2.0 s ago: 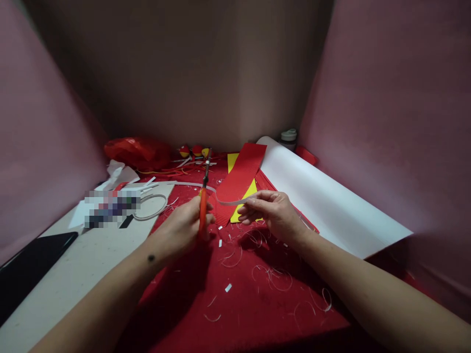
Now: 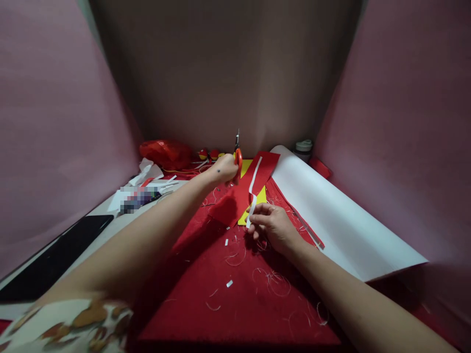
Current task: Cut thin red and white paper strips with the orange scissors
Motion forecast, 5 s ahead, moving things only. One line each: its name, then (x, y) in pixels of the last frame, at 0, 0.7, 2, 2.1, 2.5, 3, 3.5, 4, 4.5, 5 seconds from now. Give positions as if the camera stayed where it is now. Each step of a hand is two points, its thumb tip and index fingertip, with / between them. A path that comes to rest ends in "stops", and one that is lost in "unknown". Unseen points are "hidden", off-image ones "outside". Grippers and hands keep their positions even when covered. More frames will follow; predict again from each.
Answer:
orange-handled scissors: (238, 154) (227, 207) (231, 229) stops
thin red and white paper strip: (252, 199) (256, 201) (265, 194) stops
left hand: (240, 174)/(243, 169) (252, 223)/(241, 212) (223, 247)/(221, 241) (224, 250)/(220, 241) (220, 249)/(220, 241) (229, 248)/(222, 243) (228, 251)/(223, 245) stops
right hand: (249, 218)/(251, 216) (247, 218)/(249, 210) (255, 208)/(259, 201) (255, 208)/(262, 201) (254, 209)/(262, 201) (254, 210)/(262, 201) (253, 212)/(260, 201) (257, 205)/(263, 200) (255, 208)/(260, 196) (255, 210)/(261, 196)

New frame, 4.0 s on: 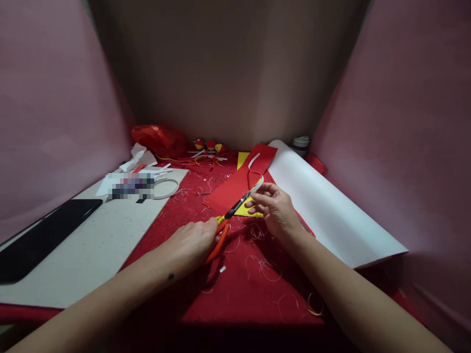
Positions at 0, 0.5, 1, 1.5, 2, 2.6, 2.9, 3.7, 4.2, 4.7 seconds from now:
orange-handled scissors: (224, 221) (227, 220) (227, 219) (230, 217) (229, 217) (230, 215) (231, 216) (227, 206) (219, 192) (217, 194)
thin red and white paper strip: (260, 183) (262, 185) (263, 185) (265, 184) (265, 182) (265, 182) (265, 183) (261, 185) (250, 192) (247, 196)
left hand: (221, 241)/(216, 235) (221, 242)/(216, 235) (221, 242)/(218, 235) (223, 237)/(220, 233) (222, 234)/(220, 233) (222, 235)/(220, 233) (224, 235)/(222, 232) (226, 228)/(220, 225) (236, 213)/(228, 207) (228, 217)/(221, 212)
right hand: (253, 195)/(259, 190) (252, 198)/(257, 186) (251, 199)/(257, 186) (253, 199)/(258, 184) (257, 192)/(262, 181) (256, 196)/(260, 183) (256, 196)/(260, 182) (250, 198)/(257, 184) (246, 201)/(252, 190) (247, 198)/(253, 184)

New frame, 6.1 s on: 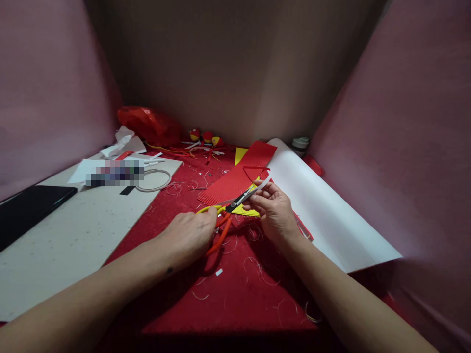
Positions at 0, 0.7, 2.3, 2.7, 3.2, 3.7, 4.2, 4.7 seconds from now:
orange-handled scissors: (226, 214) (226, 213) (214, 184) (212, 186) (192, 188) (188, 191) (204, 202) (221, 206)
thin red and white paper strip: (255, 191) (256, 190) (252, 191) (244, 195) (228, 187) (228, 190) (241, 181) (254, 185)
left hand: (216, 228)/(210, 225) (219, 225)/(214, 222) (226, 204)/(219, 199) (222, 215)/(215, 209) (184, 212)/(185, 210) (186, 212)/(179, 217) (180, 218)/(186, 215) (205, 223)/(205, 217)
right hand: (251, 196)/(257, 183) (252, 197)/(258, 184) (254, 191)/(257, 187) (248, 194)/(249, 196) (233, 185)/(237, 186) (231, 187)/(237, 188) (241, 181)/(245, 181) (254, 185)/(257, 185)

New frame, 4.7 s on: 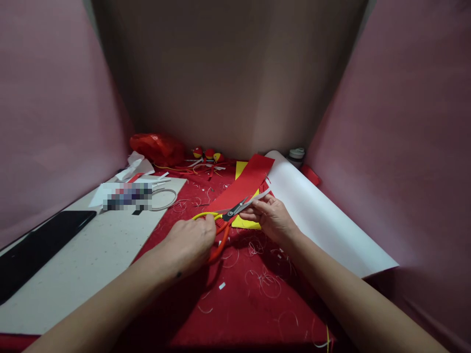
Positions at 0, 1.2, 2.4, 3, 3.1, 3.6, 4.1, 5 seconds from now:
left hand: (208, 238)/(209, 233) (207, 236)/(211, 229) (216, 242)/(215, 238) stops

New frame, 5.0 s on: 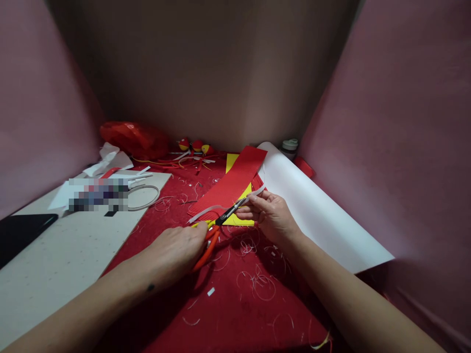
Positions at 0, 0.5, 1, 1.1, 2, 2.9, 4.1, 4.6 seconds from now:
orange-handled scissors: (216, 225) (215, 224) (208, 210) (199, 193) (198, 187) (218, 219) stops
left hand: (206, 243)/(202, 242) (206, 243)/(202, 240) (204, 229)/(201, 226) (205, 215)/(202, 211) (195, 207)/(193, 204) (206, 235)/(202, 233) (208, 245)/(201, 238) (201, 239)/(205, 234)
right hand: (250, 196)/(250, 198) (248, 198)/(250, 200) (246, 201)/(244, 204) (244, 202)/(244, 205) (247, 200)/(246, 202) (249, 202)/(246, 200) (247, 204)/(245, 206) (247, 204)/(245, 206)

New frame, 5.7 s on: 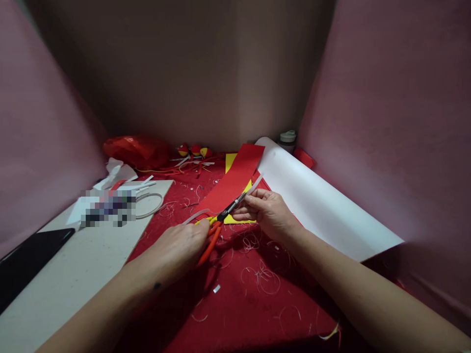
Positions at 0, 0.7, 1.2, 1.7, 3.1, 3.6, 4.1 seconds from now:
orange-handled scissors: (217, 222) (210, 197) (207, 198) (202, 198) hidden (180, 186) (224, 209)
thin red and white paper strip: (238, 201) (239, 199) (250, 191) (245, 192) (237, 188) (232, 192) (213, 196)
left hand: (206, 242)/(207, 237) (224, 217)/(219, 212) (221, 219)/(214, 218) (216, 219)/(208, 218) unknown
right hand: (244, 198)/(244, 201) (244, 200)/(246, 201) (250, 191)/(252, 195) (257, 186)/(260, 189) (267, 176)/(271, 179) (263, 179)/(267, 181) (256, 183)/(257, 186)

